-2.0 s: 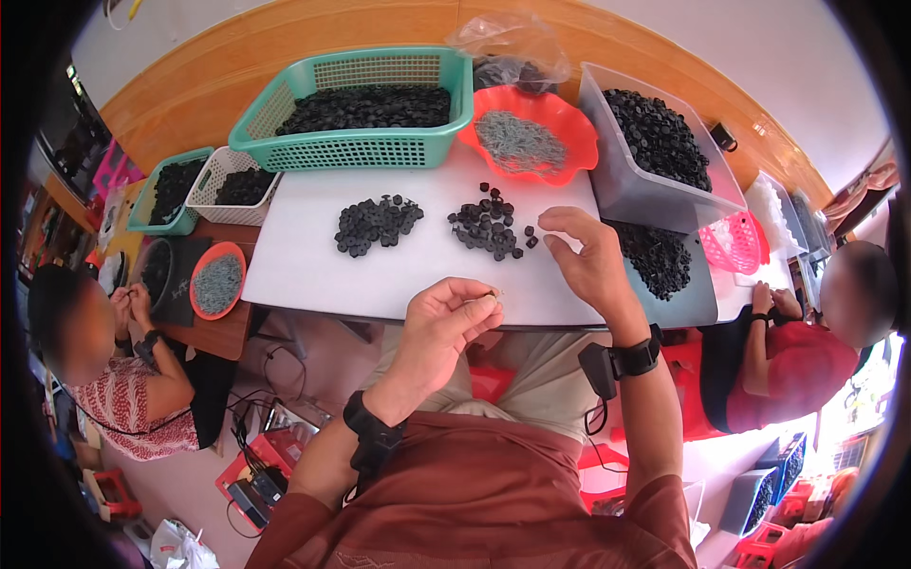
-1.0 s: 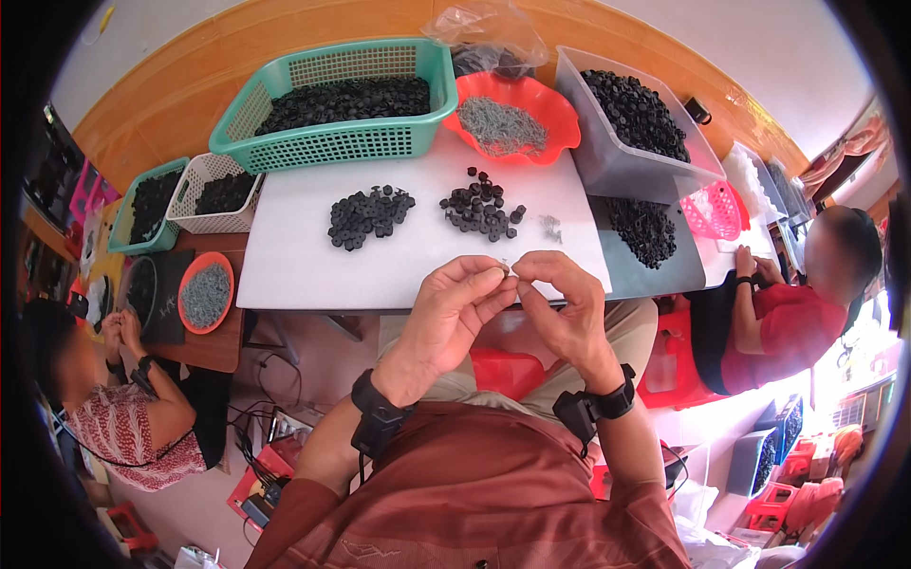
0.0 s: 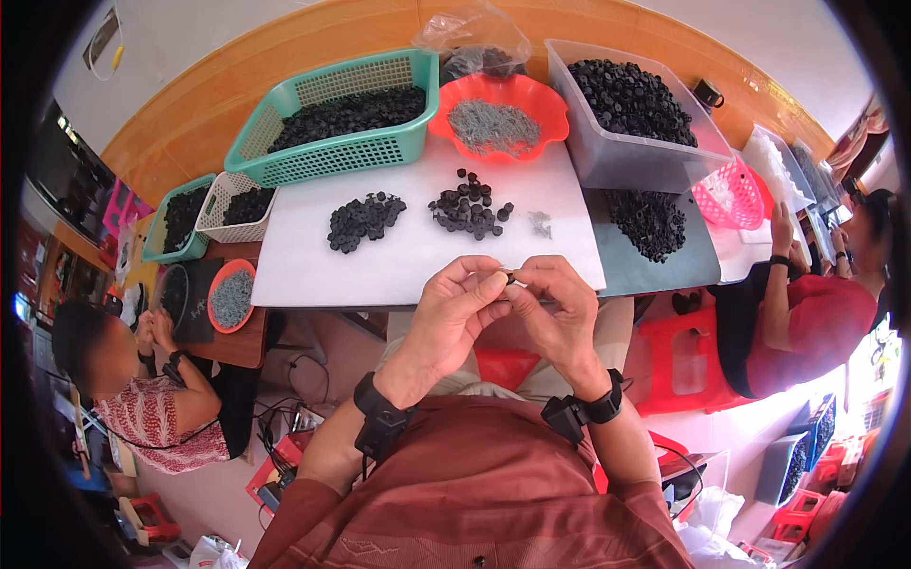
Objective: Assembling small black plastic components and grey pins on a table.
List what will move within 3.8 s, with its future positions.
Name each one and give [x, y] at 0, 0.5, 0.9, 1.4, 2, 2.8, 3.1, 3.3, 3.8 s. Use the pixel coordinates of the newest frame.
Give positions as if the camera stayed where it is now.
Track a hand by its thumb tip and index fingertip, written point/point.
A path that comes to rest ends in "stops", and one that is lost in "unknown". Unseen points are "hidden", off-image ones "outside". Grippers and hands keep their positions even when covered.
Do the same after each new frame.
small black plastic disc: [510, 277] [523, 283] [534, 290] [538, 282] [577, 266] [579, 264] [576, 264] [568, 267] [543, 270]
round black plastic cap: [503, 215] [503, 215] [503, 215] [503, 215] [500, 214] [504, 238] [506, 248] [503, 252] [510, 262]
left hand: [494, 278]/[502, 268] [507, 282]/[517, 270] [518, 286]/[525, 275] [525, 277]/[528, 271] [501, 225]/[497, 206] [505, 247]/[504, 229] [506, 259]/[505, 240] [506, 263]/[505, 244] [499, 263]/[507, 249]
right hand: [510, 293]/[515, 275] [521, 299]/[528, 278] [532, 301]/[542, 282] [534, 289]/[548, 269] [570, 272]/[583, 255] [576, 270]/[580, 257] [572, 272]/[576, 258] [566, 273]/[570, 260] [537, 279]/[546, 260]

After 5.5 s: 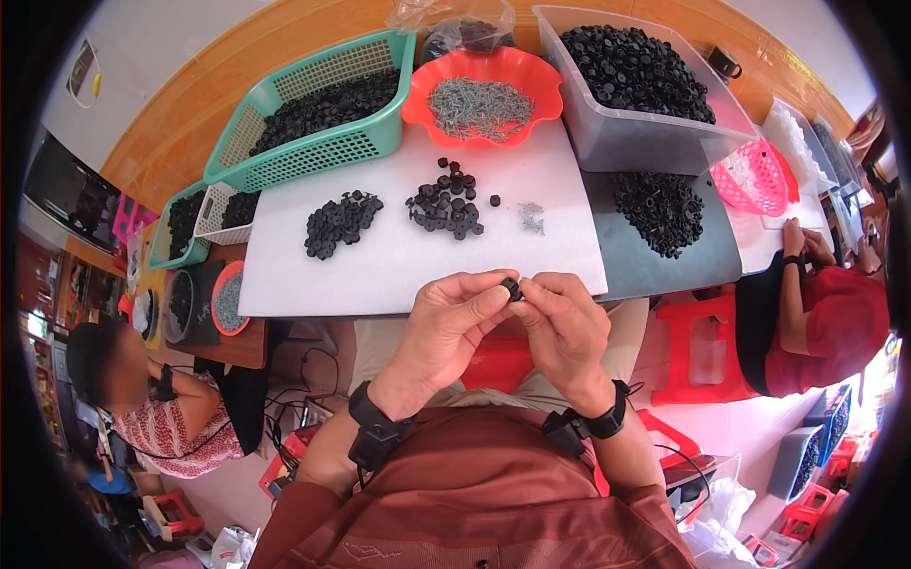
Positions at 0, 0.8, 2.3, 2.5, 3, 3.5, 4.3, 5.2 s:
round black plastic cap: [510, 289] [517, 294] [481, 294] [480, 298] [473, 276] [416, 242] hidden hidden
left hand: [493, 295]/[503, 279] [503, 303]/[511, 287] [480, 307]/[481, 281] [480, 310]/[480, 286] [478, 287]/[478, 268] [423, 250]/[417, 233] [277, 139]/[265, 120] [407, 233]/[403, 207]
right hand: [514, 302]/[521, 281] [522, 301]/[529, 283] [548, 262]/[556, 246] [551, 257]/[558, 243] [560, 259]/[566, 245] stops

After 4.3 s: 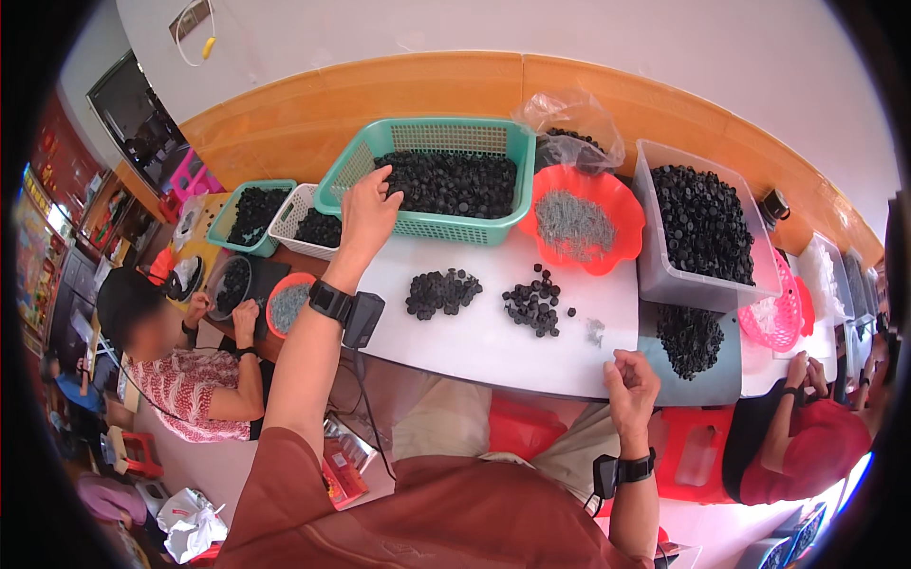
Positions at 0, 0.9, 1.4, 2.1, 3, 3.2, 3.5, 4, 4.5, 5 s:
thin grey pin: hidden hidden hidden hidden [603, 344] [602, 344] [600, 347] [586, 366] stops
left hand: [399, 193]/[390, 170] [497, 316]/[500, 296] [515, 328]/[520, 310] [520, 344]/[523, 334] [531, 355]/[533, 348] [533, 355]/[535, 348] [536, 353]/[539, 341] [577, 370]/[582, 360] [579, 374]/[579, 366] [583, 374]/[581, 367]
right hand: [607, 367]/[613, 359] [607, 367]/[612, 358] [605, 365]/[611, 357] [613, 345]/[617, 333] [607, 350]/[613, 341] [607, 349]/[613, 343] [604, 352]/[609, 346] [585, 372]/[589, 366] [589, 373]/[591, 367] [595, 376]/[608, 369]

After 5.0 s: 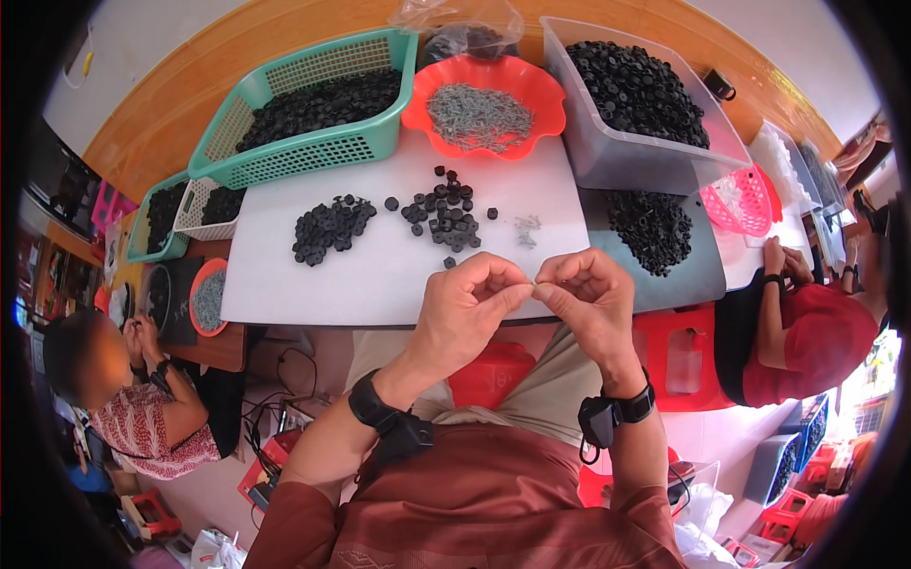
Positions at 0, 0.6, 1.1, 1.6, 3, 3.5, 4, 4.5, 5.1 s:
small black plastic disc: [450, 262] [450, 262] [450, 262] [450, 262] [473, 277] [491, 292] [494, 298] [497, 309] [503, 305]
thin grey pin: [534, 284] [527, 285] [524, 286] [532, 304] [523, 301] [503, 297] [503, 303] hidden hidden
left hand: [525, 290]/[521, 282] [522, 289]/[517, 281] [515, 289]/[510, 284] [524, 305]/[519, 299] [468, 284]/[468, 271] [490, 305]/[479, 265] [490, 310]/[491, 276] [491, 317]/[502, 290] [494, 317]/[502, 291]
right hand: [542, 290]/[556, 277] [553, 264]/[566, 261] [558, 250]/[556, 240] [538, 311]/[534, 297] [531, 306]/[530, 302] [510, 305]/[512, 297] [512, 311]/[516, 303] [511, 312]/[511, 303] [507, 320]/[507, 304]

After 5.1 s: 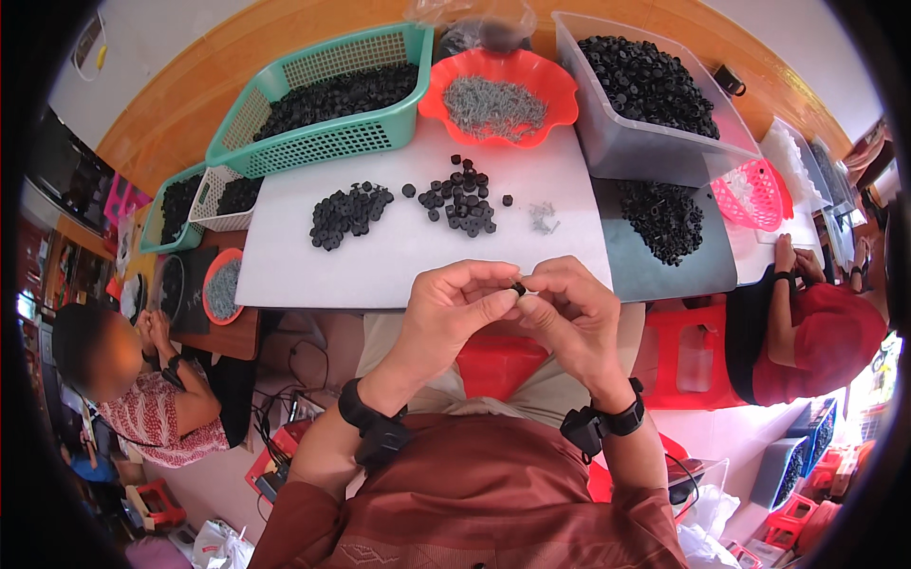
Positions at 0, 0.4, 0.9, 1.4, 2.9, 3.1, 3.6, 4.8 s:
small black plastic disc: [518, 287] [520, 287] [523, 288] [525, 291] [557, 290] [553, 289] [546, 286] [506, 289]
thin grey pin: hidden hidden hidden hidden [546, 284] [543, 283] [535, 281] [497, 286]
round black plastic cap: [408, 189] [408, 189] [408, 189] [408, 189] [426, 206] [442, 222] [465, 252] [487, 279]
left hand: [509, 300]/[517, 274] [499, 292]/[512, 270] [501, 287]/[511, 272] [504, 288]/[513, 273] [421, 218]/[423, 201] [436, 233]/[439, 216] [461, 264]/[466, 240] [466, 280]/[484, 263]
right hand: [522, 303]/[522, 287] [518, 302]/[525, 282] [521, 301]/[530, 278] [523, 299]/[528, 277] [549, 299]/[561, 281] unknown

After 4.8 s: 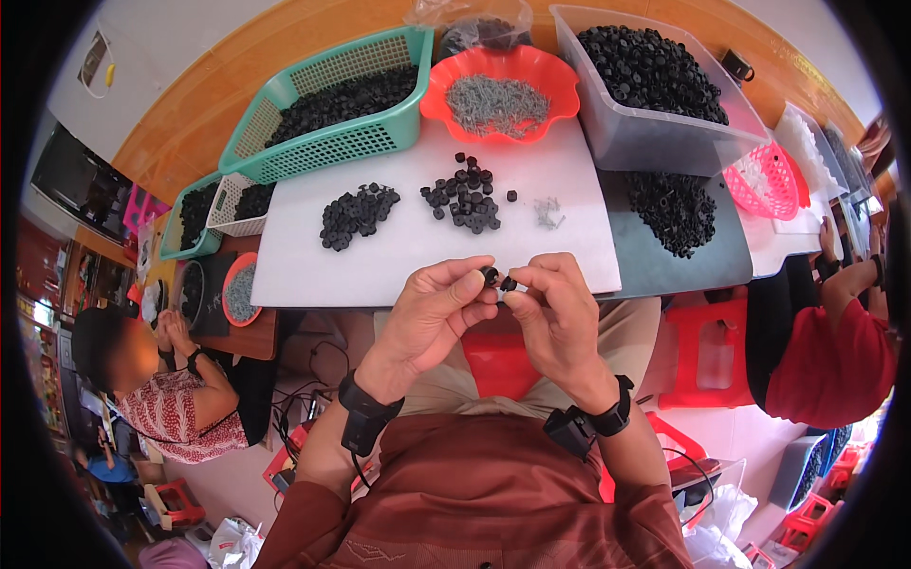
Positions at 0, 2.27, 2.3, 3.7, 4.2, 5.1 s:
small black plastic disc: [508, 284] [520, 299] [521, 300] hidden hidden hidden
round black plastic cap: [490, 275] [514, 297] [515, 298] [514, 395] [525, 376] [488, 289]
left hand: [469, 277]/[488, 259] [503, 301]/[514, 281] [504, 301]/[516, 282] [501, 365]/[497, 343] [511, 357]/[501, 334] [486, 308]/[484, 291]
right hand: [506, 295]/[515, 273] [525, 307]/[527, 285] [526, 307]/[527, 285] [506, 378]/[497, 349] [512, 371]/[505, 343] [569, 229]/[573, 220]

